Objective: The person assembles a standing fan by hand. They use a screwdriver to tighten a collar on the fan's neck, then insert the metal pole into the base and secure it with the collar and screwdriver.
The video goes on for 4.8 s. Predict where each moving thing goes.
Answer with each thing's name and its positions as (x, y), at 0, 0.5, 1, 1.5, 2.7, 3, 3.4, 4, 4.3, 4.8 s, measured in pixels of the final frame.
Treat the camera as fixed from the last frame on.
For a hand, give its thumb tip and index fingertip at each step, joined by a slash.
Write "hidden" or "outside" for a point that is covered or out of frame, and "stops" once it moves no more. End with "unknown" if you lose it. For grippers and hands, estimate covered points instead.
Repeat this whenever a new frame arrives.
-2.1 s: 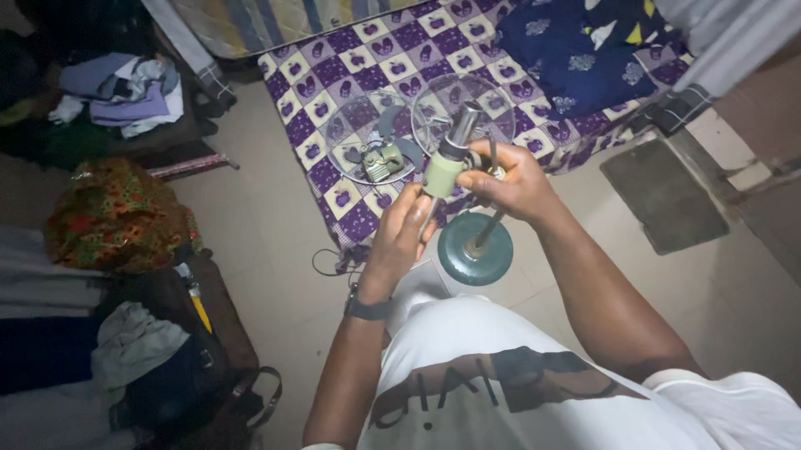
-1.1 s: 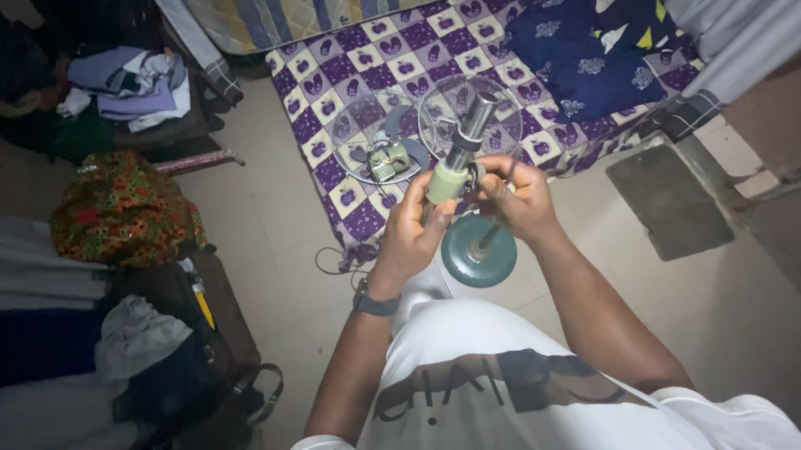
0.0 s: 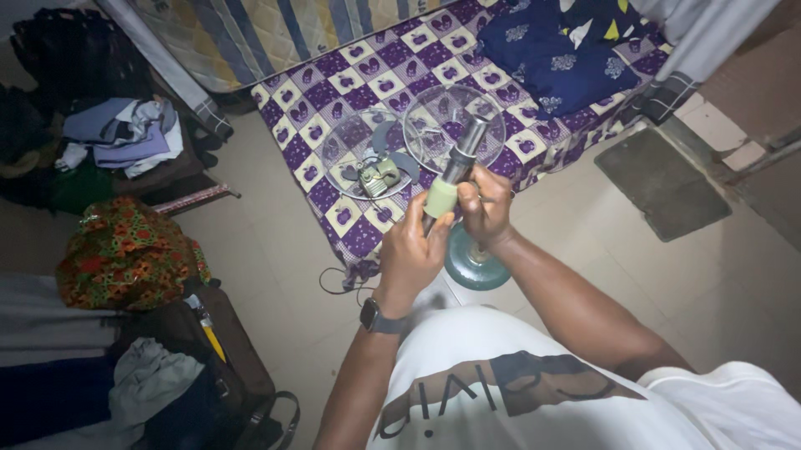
metal fan pole with green collar: (442, 196) (440, 187) (483, 203) (566, 198) (635, 145) (620, 127) (650, 85) (678, 46) (670, 46) (643, 65)
yellow and clear handled screwdriver: (481, 200) (498, 176) (553, 167) (615, 219) (724, 122) (693, 99) (718, 49) (755, 3) (739, 5) (701, 34)
left hand: (449, 216)/(434, 191) (453, 203)/(432, 175) (490, 223)/(479, 189) (574, 216)/(566, 187) (567, 203)/(543, 186) (589, 194)/(566, 172) (645, 116)/(613, 98) (658, 82)/(635, 76) (655, 83)/(632, 78) (634, 101)/(616, 95)
right hand: (464, 186)/(456, 187) (487, 156)/(473, 146) (524, 178)/(505, 169) (597, 210)/(575, 206) (687, 122)/(687, 106) (669, 90)/(669, 91) (694, 46)/(688, 53) (736, 5)/(717, 5) (718, 11)/(705, 1) (680, 48)/(670, 26)

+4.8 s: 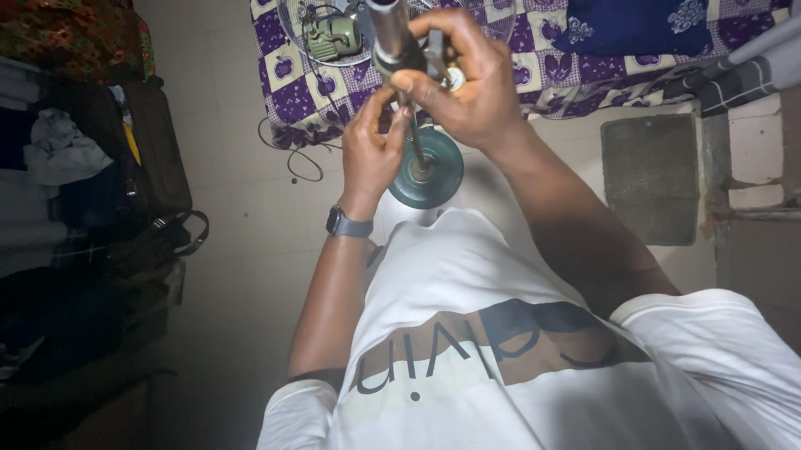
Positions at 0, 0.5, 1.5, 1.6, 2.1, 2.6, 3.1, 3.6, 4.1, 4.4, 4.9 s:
metal fan pole with green collar: (400, 69) (407, 73) (402, 146) (399, 149) (397, 160) (400, 162) (392, 162) (412, 166) (410, 173) (405, 180) (394, 182)
yellow and clear handled screwdriver: (451, 70) (451, 51) (417, 133) (413, 135) (407, 144) (402, 151) (403, 153) (423, 150) (416, 164) (414, 169) (414, 179)
left hand: (406, 109)/(396, 88) (405, 112)/(393, 82) (398, 163)/(386, 136) (403, 157)/(386, 132) (402, 161)/(391, 161) (398, 159)/(386, 166) (396, 163)/(387, 151) (399, 190)/(399, 178) (402, 186)/(404, 170) (387, 204)/(391, 185) (377, 203)/(381, 182)
right hand: (399, 82)/(415, 32) (408, 63)/(424, 27) (408, 153)/(411, 139) (406, 155)/(406, 141) (411, 164)/(403, 151) (408, 164)/(400, 153) (407, 165)/(399, 153) (415, 167)/(413, 148) (405, 176)/(407, 162) (401, 184)/(408, 165) (398, 186)/(400, 174)

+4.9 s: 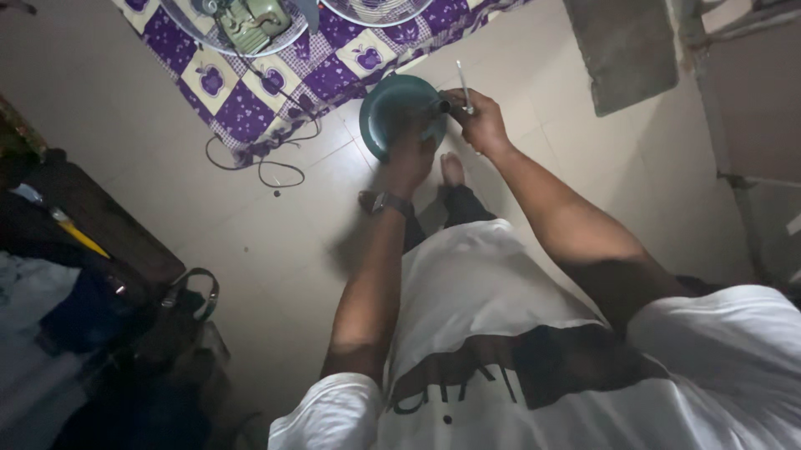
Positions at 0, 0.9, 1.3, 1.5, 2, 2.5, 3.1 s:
metal fan pole with green collar: (444, 108) (440, 78) (448, 86) (463, 93) (444, 119) (446, 114) (441, 128)
yellow and clear handled screwdriver: (467, 95) (518, 57) (533, 52) (484, 46) (451, 86) (456, 96) (479, 80)
left hand: (431, 139)/(430, 114) (459, 92)/(437, 82) (460, 81)/(429, 89) (473, 89)/(447, 90) (462, 118)/(434, 143) (464, 142)/(438, 133) (452, 136)/(429, 146)
right hand: (451, 111)/(446, 96) (514, 55)/(499, 46) (509, 37)/(502, 48) (482, 55)/(469, 55) (470, 92)/(443, 88) (474, 98)/(452, 98) (492, 69)/(474, 79)

